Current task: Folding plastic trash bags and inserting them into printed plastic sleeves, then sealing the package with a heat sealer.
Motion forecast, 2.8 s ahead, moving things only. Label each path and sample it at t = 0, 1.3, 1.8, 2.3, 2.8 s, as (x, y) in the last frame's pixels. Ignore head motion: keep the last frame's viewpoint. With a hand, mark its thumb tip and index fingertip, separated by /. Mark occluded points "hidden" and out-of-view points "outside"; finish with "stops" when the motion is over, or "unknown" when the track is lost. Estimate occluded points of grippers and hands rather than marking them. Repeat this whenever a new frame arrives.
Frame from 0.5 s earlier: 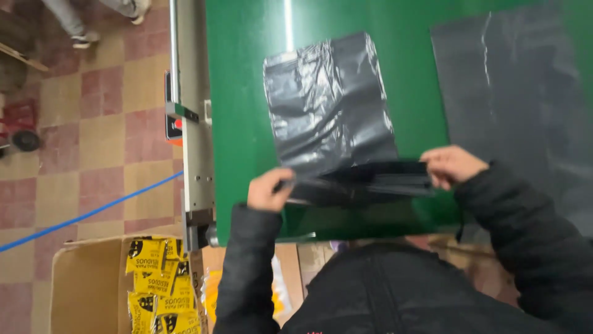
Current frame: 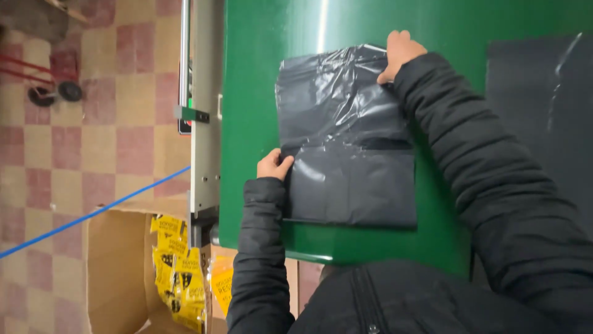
black plastic trash bag: (347, 139) (334, 240) (357, 258) (386, 249) (365, 281)
left hand: (292, 157)/(285, 151) (325, 251)/(305, 215) (335, 288)/(340, 280) (350, 232)/(335, 221) outside
right hand: (378, 79)/(392, 43) (348, 226)/(361, 196) (353, 302)/(342, 285) (439, 291)/(424, 281) outside/(531, 331)

